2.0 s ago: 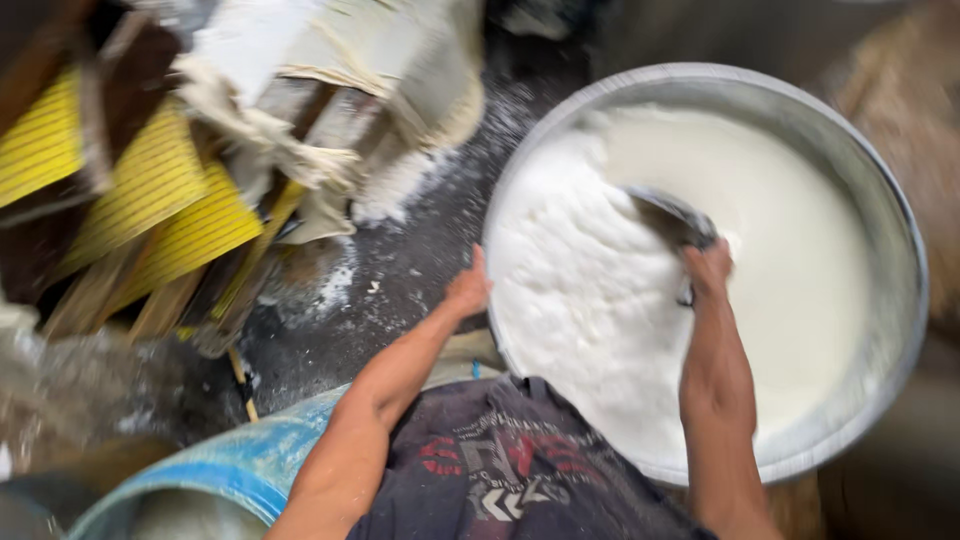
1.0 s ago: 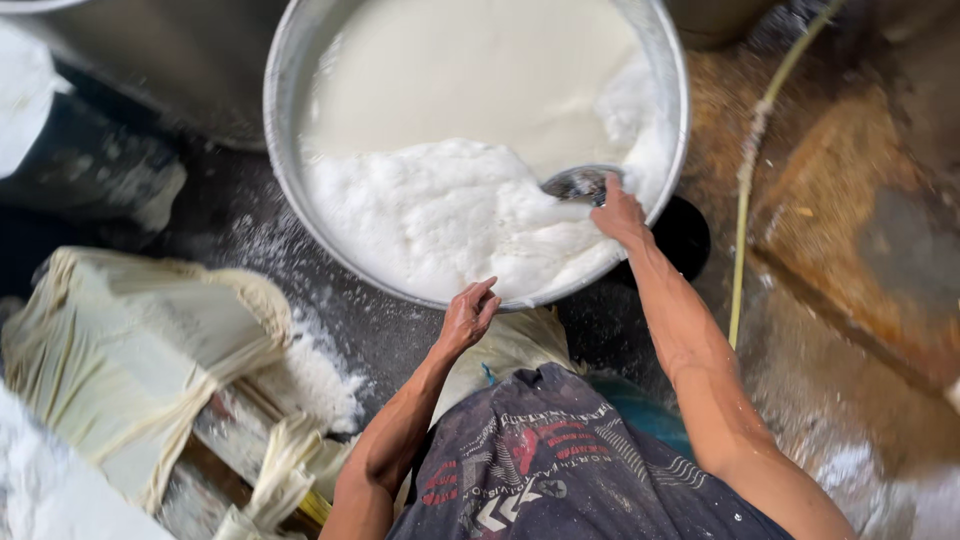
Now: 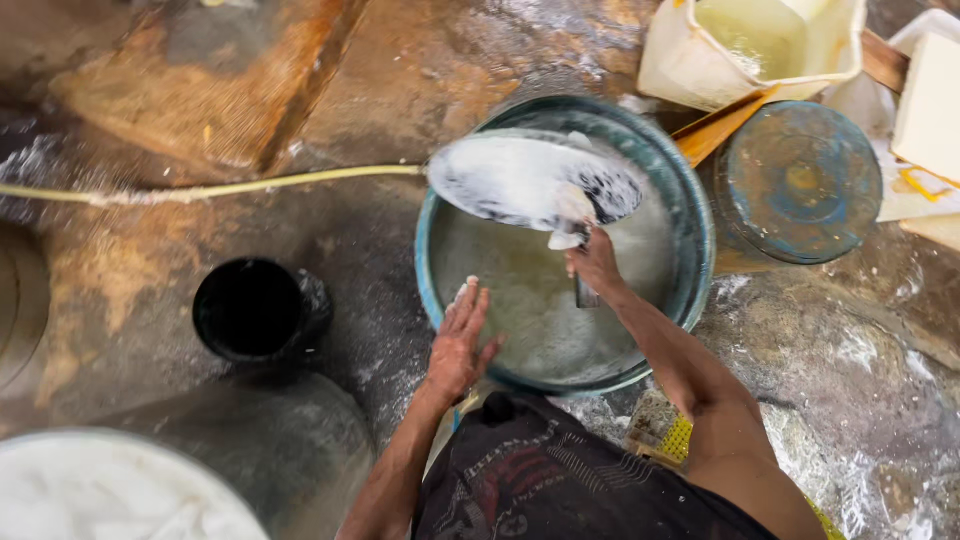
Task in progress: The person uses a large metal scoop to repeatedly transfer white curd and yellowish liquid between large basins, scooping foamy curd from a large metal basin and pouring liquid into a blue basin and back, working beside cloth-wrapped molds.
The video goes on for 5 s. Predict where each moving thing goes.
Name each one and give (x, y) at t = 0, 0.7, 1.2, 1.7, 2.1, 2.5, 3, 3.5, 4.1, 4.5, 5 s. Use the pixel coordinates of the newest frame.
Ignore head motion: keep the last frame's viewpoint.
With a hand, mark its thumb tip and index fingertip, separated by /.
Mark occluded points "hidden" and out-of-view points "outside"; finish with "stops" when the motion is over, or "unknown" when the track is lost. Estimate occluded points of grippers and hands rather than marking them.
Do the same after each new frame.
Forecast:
large metal scoop: (535, 180) (550, 217) (513, 187) (311, 360) (154, 472) (202, 309) (593, 154) (545, 213) (514, 168) (353, 280) (206, 449)
left hand: (498, 338)/(481, 289) (470, 275)/(450, 275) (352, 306)/(367, 282) (232, 487)/(235, 461) outside (221, 444)/(238, 446) (488, 286)/(479, 271) (491, 303)/(481, 275) (467, 341)/(435, 311) (365, 517)/outside outside
right hand: (565, 245)/(564, 233) (552, 282)/(551, 286) (571, 255)/(578, 262) (405, 359)/(417, 363) (268, 432)/(283, 432) (300, 351)/(294, 342) (609, 216)/(613, 223) (545, 267)/(546, 273) (575, 229)/(583, 237) (440, 297)/(451, 306) (295, 416)/(299, 416)

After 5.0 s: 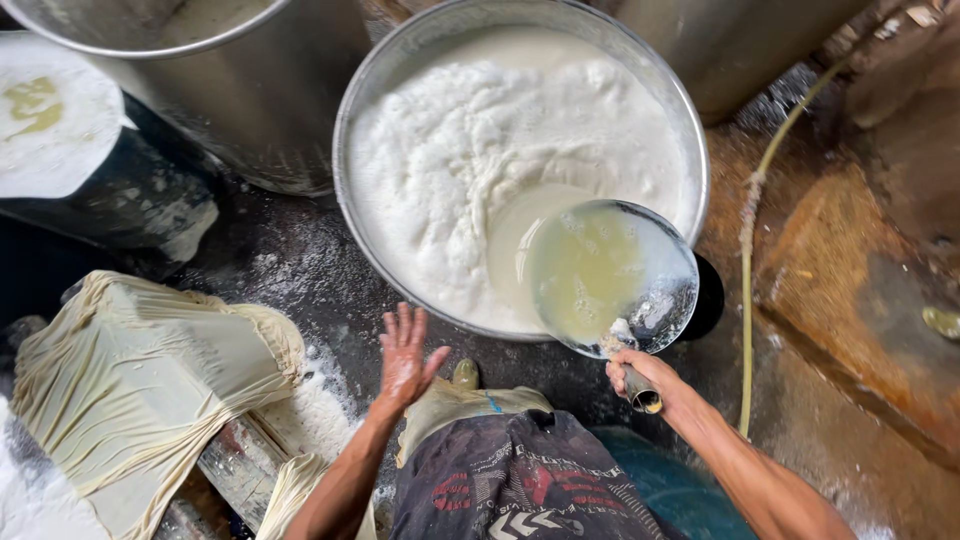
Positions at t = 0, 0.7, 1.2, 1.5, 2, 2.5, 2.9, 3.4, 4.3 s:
large metal scoop: (612, 279) (668, 78) (470, 75) (414, 114) (472, 159) (596, 161) (601, 141) (443, 91) (565, 152)
left hand: (447, 348)/(416, 307) (422, 275)/(405, 324) (425, 278)/(395, 335) (427, 279)/(397, 339) (431, 267)/(396, 331) (421, 291)/(413, 302) (416, 313)/(430, 299) (448, 288)/(448, 298) (450, 263)/(442, 265)
right hand: (614, 356)/(618, 363) (668, 180)/(682, 157) (501, 111)/(507, 101) (445, 129)/(450, 98) (511, 174)/(504, 123) (638, 202)/(640, 177) (617, 207)/(619, 207) (484, 148)/(486, 148) (606, 180)/(612, 149)

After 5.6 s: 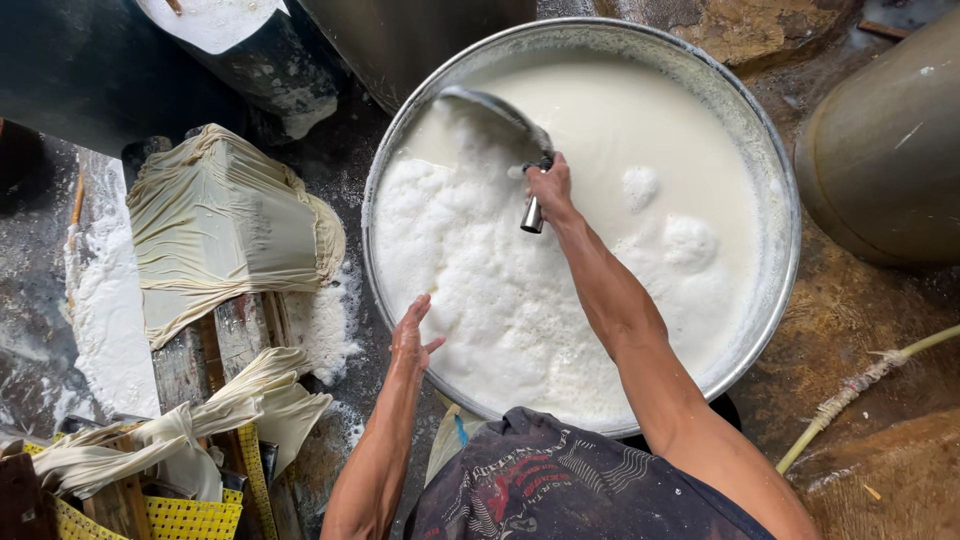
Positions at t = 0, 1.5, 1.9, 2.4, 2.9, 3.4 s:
large metal scoop: (499, 118) (643, 222) (555, 129) (510, 180) (636, 237) (666, 243)
left hand: (420, 295)/(424, 291) (382, 312)/(407, 297) (420, 312)/(433, 302) (377, 328)/(394, 321) (363, 321)/(392, 312) (409, 305)/(432, 298)
right hand: (528, 163)/(538, 152) (638, 299)/(644, 295) (569, 200)/(575, 196) (547, 211)/(565, 168) (663, 292)/(691, 255) (660, 322)/(678, 313)

